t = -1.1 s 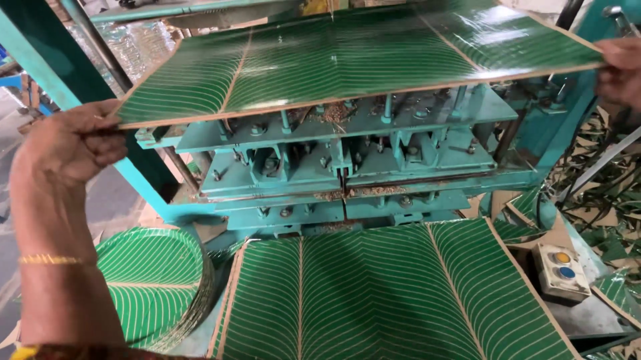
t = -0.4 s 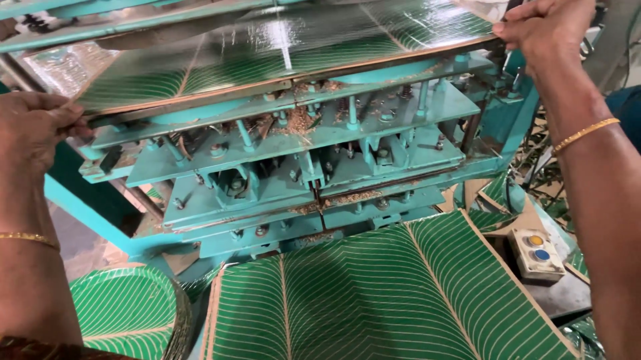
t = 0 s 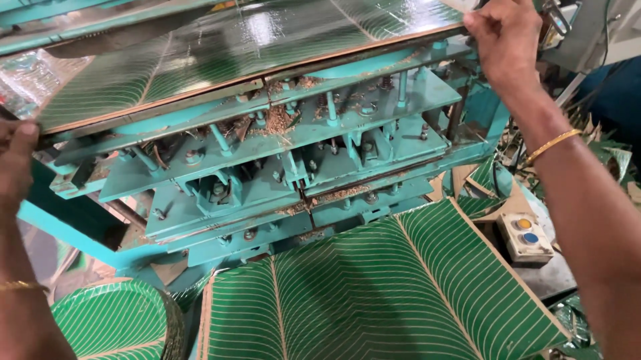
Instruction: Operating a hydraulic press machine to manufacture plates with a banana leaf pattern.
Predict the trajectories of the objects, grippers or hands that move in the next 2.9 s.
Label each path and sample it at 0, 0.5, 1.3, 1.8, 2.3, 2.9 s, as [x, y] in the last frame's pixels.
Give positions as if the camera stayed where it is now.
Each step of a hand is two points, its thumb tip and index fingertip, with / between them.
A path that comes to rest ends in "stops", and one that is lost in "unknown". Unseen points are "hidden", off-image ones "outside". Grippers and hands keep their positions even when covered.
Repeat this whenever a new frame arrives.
green leaf-patterned paper sheet: [252, 48] [234, 46] [234, 46] hidden hidden hidden
left hand: [32, 134]/[37, 141] [188, 216]/[143, 193] [266, 287]/[250, 271] [265, 285]/[247, 269] [262, 284]/[244, 269] [269, 288]/[250, 270]
right hand: [469, 23]/[475, 25] [456, 149]/[495, 104] [500, 243]/[514, 218] [498, 245]/[512, 222] [500, 245]/[515, 231] [503, 248]/[520, 232]

